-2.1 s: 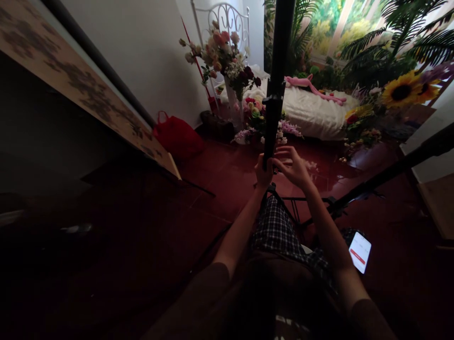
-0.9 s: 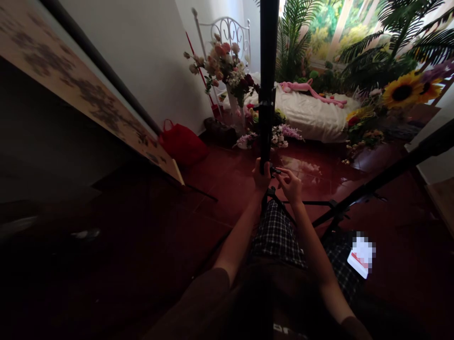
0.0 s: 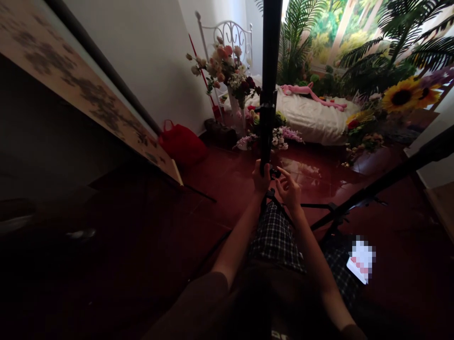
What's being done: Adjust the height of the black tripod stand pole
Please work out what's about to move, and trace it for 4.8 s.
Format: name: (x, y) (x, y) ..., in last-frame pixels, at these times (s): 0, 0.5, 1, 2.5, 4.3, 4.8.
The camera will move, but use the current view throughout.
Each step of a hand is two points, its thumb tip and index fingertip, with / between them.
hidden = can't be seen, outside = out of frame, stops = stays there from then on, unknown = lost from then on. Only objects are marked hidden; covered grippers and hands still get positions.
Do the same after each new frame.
black tripod light stand: (266, 139) (265, 139) (265, 140) (265, 148) stops
black tripod light stand: (372, 189) (372, 189) (372, 189) (372, 189) (399, 169) (405, 170)
left hand: (267, 164)/(267, 164) (267, 164)/(267, 165) (267, 164)/(267, 165) (270, 184)/(262, 177) (371, 190)/(365, 188) (372, 191)/(364, 189)
right hand: (276, 180)/(278, 168) (279, 176)/(275, 169) (277, 175)/(276, 170) (348, 194)/(346, 191) (391, 204)/(390, 199) (429, 134)/outside

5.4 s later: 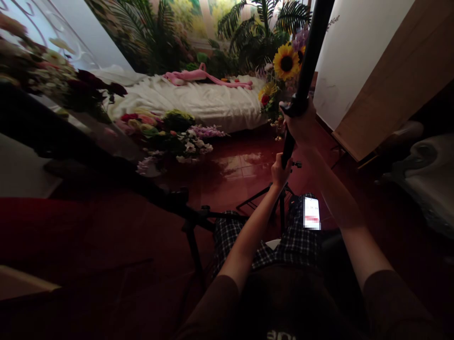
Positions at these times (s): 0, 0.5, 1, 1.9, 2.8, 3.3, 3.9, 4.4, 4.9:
black tripod light stand: (135, 179) (135, 179) (135, 179) (135, 179) (135, 179) (135, 179) (114, 163) (123, 163) (122, 163)
black tripod light stand: (291, 135) (291, 139) (291, 139) (291, 139) (286, 151) stops
left hand: (290, 158)/(286, 156) (290, 158)/(286, 156) (289, 159)/(285, 156) (289, 159)/(286, 157) (276, 183)/(276, 181) (130, 204)/(135, 197) (149, 182)/(160, 184) (150, 183)/(162, 185) (153, 182)/(164, 186)
right hand: (277, 100)/(288, 99) (275, 136)/(282, 135) (274, 142)/(277, 132) (298, 156)/(295, 155) (292, 173)/(292, 174) (242, 186)/(238, 186) (187, 192)/(191, 190) (189, 187)/(181, 195) (174, 194)/(176, 204)

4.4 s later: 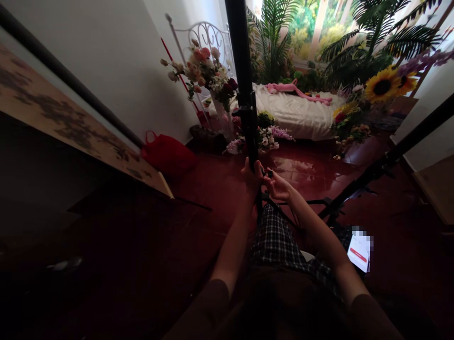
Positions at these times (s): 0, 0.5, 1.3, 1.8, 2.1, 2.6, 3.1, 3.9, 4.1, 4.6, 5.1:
black tripod light stand: (252, 142) (251, 141) (250, 144) (252, 149) stops
black tripod light stand: (372, 171) (372, 171) (372, 171) (372, 171) (372, 171) (372, 171) (372, 171) (372, 171) (372, 171) (381, 162) (382, 160)
left hand: (256, 159)/(258, 163) (257, 159)/(259, 164) (258, 158)/(257, 163) (255, 160)/(254, 157) (259, 161)/(256, 163) (261, 160)/(258, 164) (261, 160)/(258, 165) (261, 180)/(253, 172) (287, 202)/(275, 191) (368, 182)/(361, 173) (365, 181)/(359, 178)
right hand: (269, 171)/(265, 175) (262, 172)/(261, 180) (228, 124)/(233, 95) (238, 154)/(240, 137) (248, 165)/(252, 147) (274, 185)/(268, 172) (266, 178)/(269, 174) (303, 200)/(299, 200) (327, 211)/(322, 209) (375, 189)/(366, 192) (371, 193)/(369, 189)

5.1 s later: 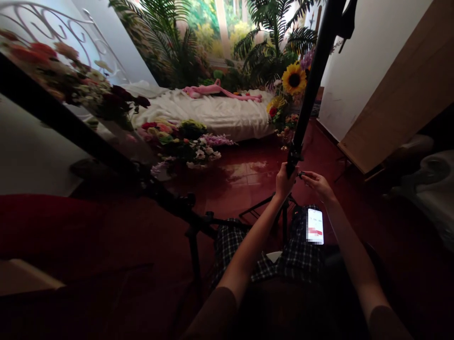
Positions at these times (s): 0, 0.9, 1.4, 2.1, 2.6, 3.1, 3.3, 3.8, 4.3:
right hand: (302, 177)/(301, 174) (279, 162)/(285, 152) (287, 104)/(288, 108) (303, 184)/(301, 170) (305, 172)/(300, 179) (305, 169)/(303, 173) (301, 179)/(302, 172) (301, 178)/(300, 173) (303, 175)/(301, 178)

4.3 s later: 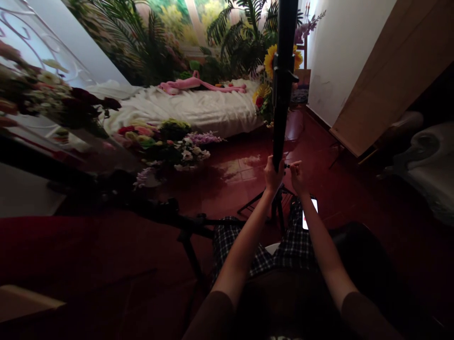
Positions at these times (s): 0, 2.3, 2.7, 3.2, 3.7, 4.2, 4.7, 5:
black tripod light stand: (124, 191) (115, 183) (122, 185) (120, 182) (120, 181) (114, 178) (116, 171) (111, 172)
black tripod light stand: (279, 137) (275, 158) stops
left hand: (283, 159)/(279, 160) (143, 199)/(150, 198) (146, 201)/(153, 199) (146, 202)/(154, 199) (158, 202)/(148, 198) (142, 205)/(153, 197) (145, 203)/(154, 197) (147, 203)/(156, 198)
right hand: (292, 165)/(291, 168) (209, 185)/(211, 204) (175, 197)/(186, 204) (176, 212)/(175, 210) (80, 219)/(103, 198) outside/(12, 134) (159, 214)/(136, 209) (190, 212)/(171, 204)

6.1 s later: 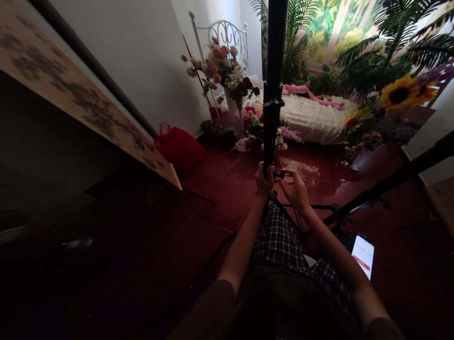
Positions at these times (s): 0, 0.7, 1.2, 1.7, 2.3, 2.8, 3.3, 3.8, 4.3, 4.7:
black tripod light stand: (270, 139) (269, 139) (270, 139) (269, 140) (264, 151) stops
black tripod light stand: (379, 189) (379, 189) (379, 189) (379, 189) (379, 189) (398, 165) stops
left hand: (270, 165)/(271, 164) (270, 164)/(271, 164) (270, 162)/(271, 162) (268, 177)/(262, 167) (344, 197)/(346, 190) (378, 186)/(372, 186) stops
right hand: (279, 177)/(282, 171) (280, 177)/(281, 171) (280, 174)/(284, 172) (309, 193)/(305, 190) (368, 203)/(359, 201) (394, 213)/(376, 210) (383, 201)/(378, 195) (382, 202)/(380, 193) (378, 206)/(378, 199) (379, 199)/(375, 196)

